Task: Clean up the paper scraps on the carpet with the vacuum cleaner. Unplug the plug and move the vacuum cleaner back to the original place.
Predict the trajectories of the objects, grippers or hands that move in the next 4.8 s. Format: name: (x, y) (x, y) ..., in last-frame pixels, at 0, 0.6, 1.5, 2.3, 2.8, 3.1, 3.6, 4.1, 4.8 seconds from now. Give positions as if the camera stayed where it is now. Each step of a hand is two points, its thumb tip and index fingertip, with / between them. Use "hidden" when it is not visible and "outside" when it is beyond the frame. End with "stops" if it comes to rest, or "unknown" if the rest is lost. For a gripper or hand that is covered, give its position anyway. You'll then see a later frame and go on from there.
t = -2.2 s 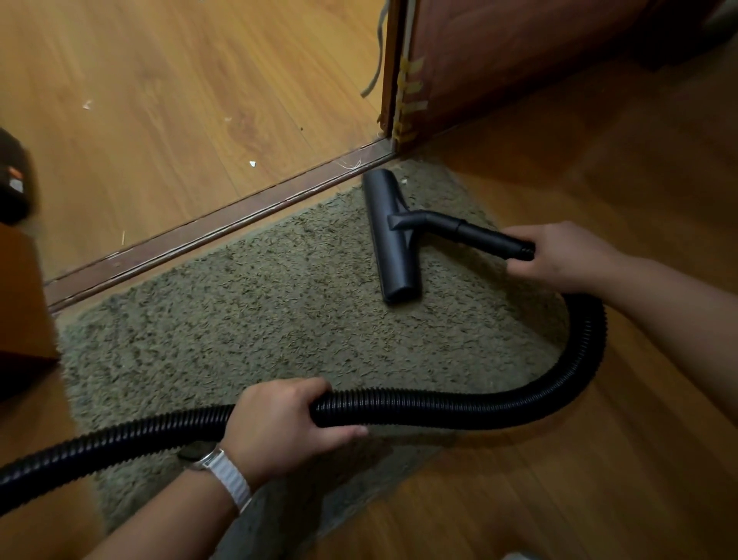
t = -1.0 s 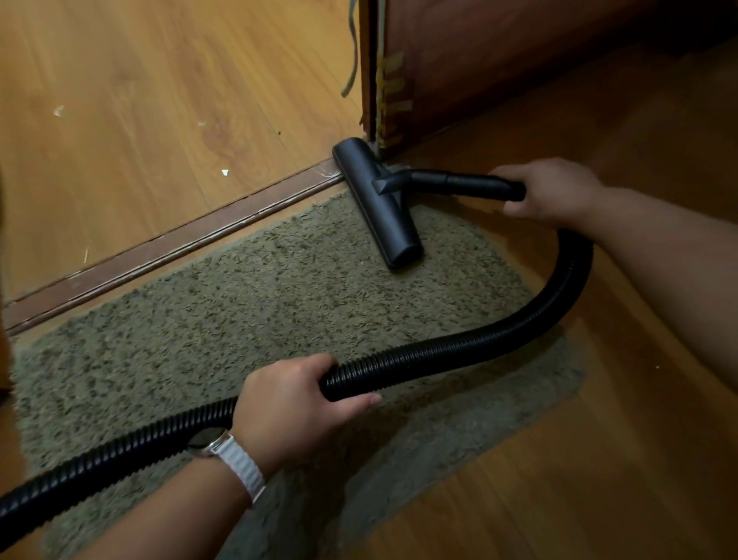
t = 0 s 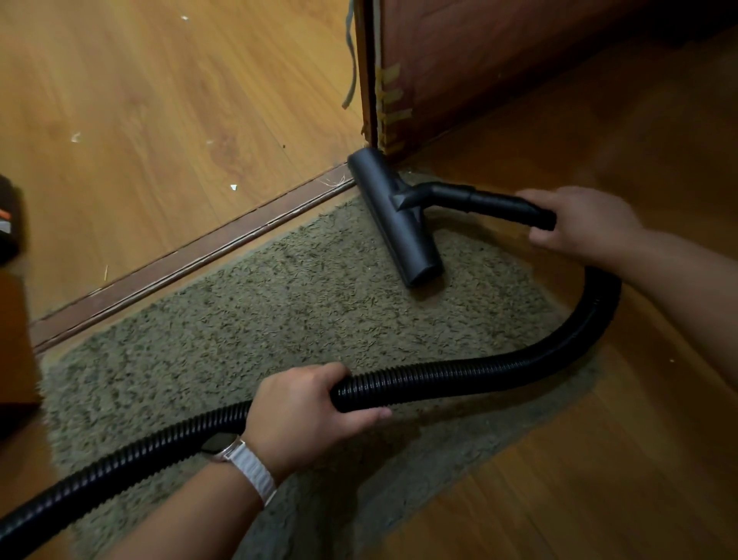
black vacuum hose with floor nozzle: (502, 369) (478, 332) (488, 371) (491, 440) (446, 488) (440, 518) (419, 549) (225, 514) (225, 514)
left hand: (392, 411)/(345, 389) (379, 399)/(336, 388) (380, 427)/(331, 404) (366, 489)/(324, 439) (297, 542)/(252, 499) (279, 551)/(241, 509) outside/(236, 526) outside unknown
right hand: (528, 227)/(511, 189) (497, 186)/(480, 149) (502, 220)/(484, 183) (494, 272)/(473, 232) (454, 320)/(437, 277) (470, 345)/(468, 301) (410, 371)/(418, 325) (148, 531)/(142, 452) unknown

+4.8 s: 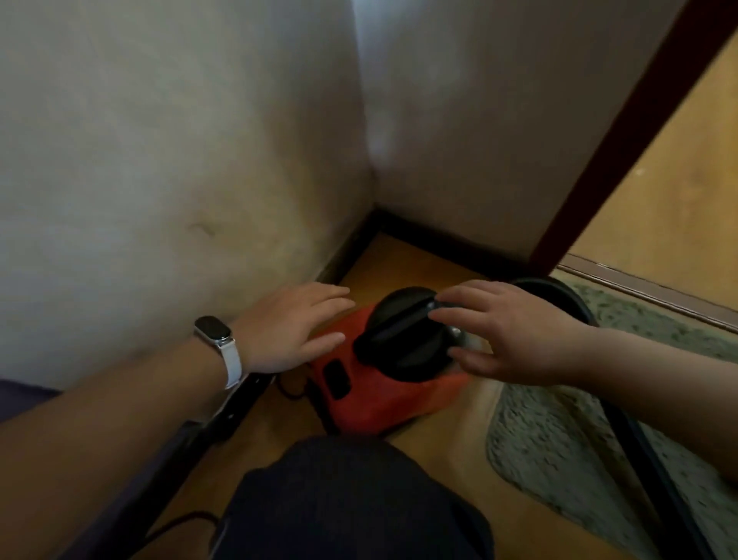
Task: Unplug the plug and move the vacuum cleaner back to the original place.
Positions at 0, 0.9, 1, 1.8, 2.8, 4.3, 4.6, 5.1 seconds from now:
black power cord with plug: (184, 520) (184, 520) (184, 520) (184, 520) (184, 520) outside (16, 435) (247, 365)
left hand: (344, 332)/(354, 298) (341, 382)/(357, 335) (340, 383)/(356, 336) (326, 360)/(322, 331) unknown
right hand: (447, 352)/(430, 315) (373, 351)/(354, 329) (373, 351)/(356, 330) (389, 347)/(376, 330) unknown

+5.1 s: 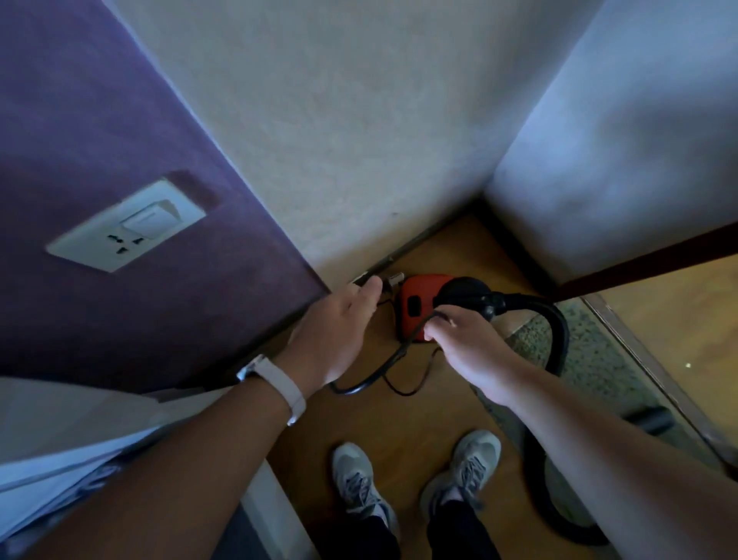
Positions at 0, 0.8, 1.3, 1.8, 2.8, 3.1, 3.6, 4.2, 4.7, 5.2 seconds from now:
red and black vacuum cleaner body: (438, 300) (438, 300) (438, 300) (438, 300) (438, 300) (438, 300) (438, 300) (458, 307) (457, 310) (460, 314)
black vacuum hose with floor nozzle: (534, 456) (534, 456) (534, 456) (534, 456) (534, 456) (534, 456) (534, 456) (540, 428) (518, 418) (501, 389)
black power cord with plug: (381, 285) (390, 285) (421, 269) (390, 270) (410, 339) (407, 328) (439, 320) (443, 335) (426, 325) (420, 290)
left hand: (378, 276)/(377, 314) (455, 281)/(470, 291) (500, 257)/(484, 265) (456, 284)/(427, 272) (482, 334)/(459, 308) (455, 321)/(463, 315) (469, 296)/(462, 284) (476, 305)/(472, 291) (478, 305)/(471, 297) (490, 310)/(474, 298)
right hand: (427, 324)/(434, 340) (547, 307)/(567, 329) (494, 312)/(507, 337) (454, 290)/(454, 302) (473, 298)/(496, 291) (472, 291)/(492, 289) (506, 307)/(507, 292) (522, 312)/(532, 292) (535, 327)/(543, 324) (505, 383)/(513, 382)

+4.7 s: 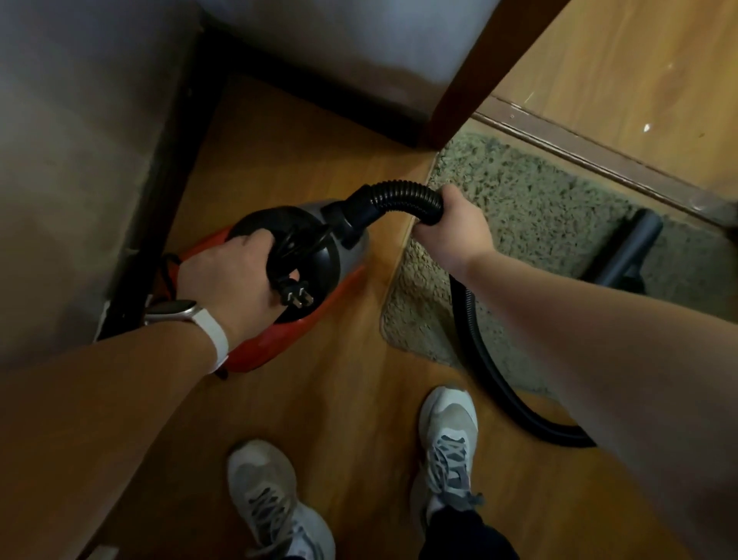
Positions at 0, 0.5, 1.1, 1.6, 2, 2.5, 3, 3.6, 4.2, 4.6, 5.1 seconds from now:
red and black vacuum cleaner body: (283, 281) (297, 289) (306, 312) hidden hidden hidden hidden hidden hidden hidden hidden
black vacuum hose with floor nozzle: (473, 341) (445, 304) (496, 294) hidden hidden hidden hidden hidden hidden hidden hidden
black power cord with plug: (295, 292) (277, 277) (277, 283) hidden hidden hidden hidden hidden hidden hidden hidden
left hand: (292, 263)/(270, 256) (312, 266)/(278, 253) (303, 269)/(290, 280) unknown
right hand: (422, 226)/(431, 212) (430, 325)/(442, 311) (484, 310)/(500, 298) unknown

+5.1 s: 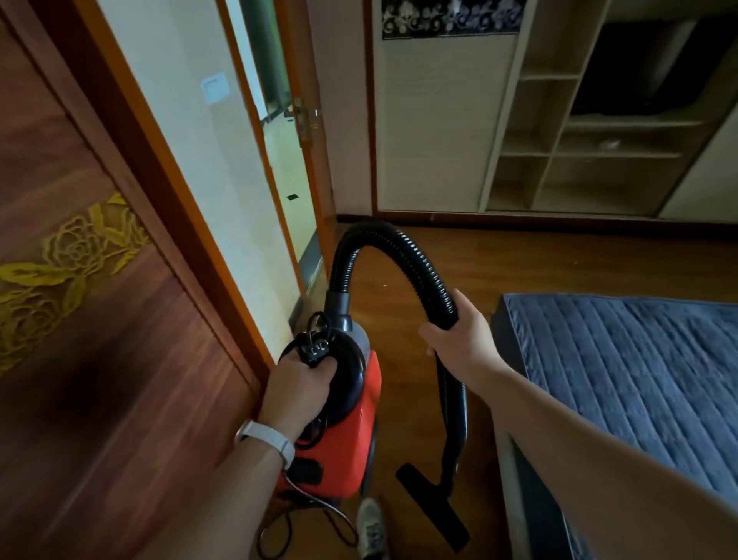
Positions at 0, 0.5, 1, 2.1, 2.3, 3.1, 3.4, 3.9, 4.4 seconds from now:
red and black vacuum cleaner body: (332, 404) (372, 281) (413, 230) (437, 141) (451, 135) (532, 115) (564, 113) (607, 102) (664, 110)
black vacuum hose with floor nozzle: (444, 318) (469, 232) (483, 182) (494, 117) (507, 112) (587, 97) (621, 92) (666, 84) (727, 99)
black power cord with plug: (315, 346) (369, 249) (403, 201) (442, 128) (458, 121) (539, 99) (575, 99) (626, 91) (685, 98)
left hand: (330, 358)/(333, 368) (375, 257)/(374, 264) (411, 208)/(409, 216) (444, 134)/(440, 137) (460, 125)/(457, 130) (539, 105)/(534, 108) (573, 106)/(564, 107) (626, 95)/(621, 97) (682, 104)/(676, 104)
right hand: (422, 329)/(427, 306) (454, 242)/(458, 226) (471, 189)/(474, 176) (486, 124)/(489, 115) (499, 118)/(502, 109) (578, 101)/(584, 92) (611, 98)/(618, 87) (657, 91)/(665, 80) (713, 104)/(723, 97)

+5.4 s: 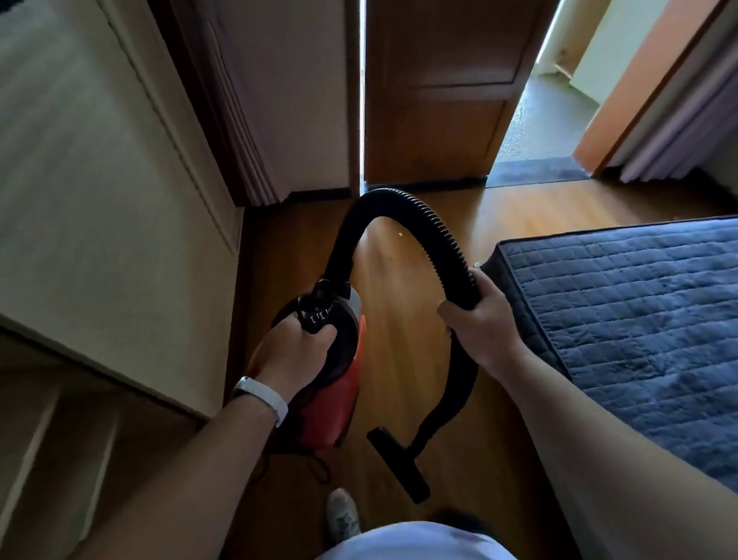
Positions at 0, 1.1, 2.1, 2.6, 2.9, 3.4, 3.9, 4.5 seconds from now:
red and black vacuum cleaner body: (319, 367) (365, 156) (423, 70) (482, 48) (504, 47) (540, 31) (590, 38) (650, 36)
black vacuum hose with floor nozzle: (461, 293) (444, 100) (488, 43) (548, 24) (575, 27) (608, 16) (655, 26) (724, 22)
black power cord with plug: (315, 314) (358, 124) (428, 48) (488, 26) (516, 30) (558, 22) (607, 26) (671, 23)
left hand: (333, 327)/(322, 335) (365, 134)/(362, 139) (430, 54)/(427, 59) (489, 33)/(488, 35) (519, 34)/(515, 37) (557, 26)/(552, 28) (605, 31)/(601, 34) (668, 28)/(666, 29)
right hand: (440, 312)/(446, 288) (430, 113)/(434, 96) (476, 48)/(482, 48) (536, 29)/(541, 28) (564, 33)/(568, 29) (597, 17)/(602, 21) (644, 29)/(648, 28) (711, 24)/(715, 25)

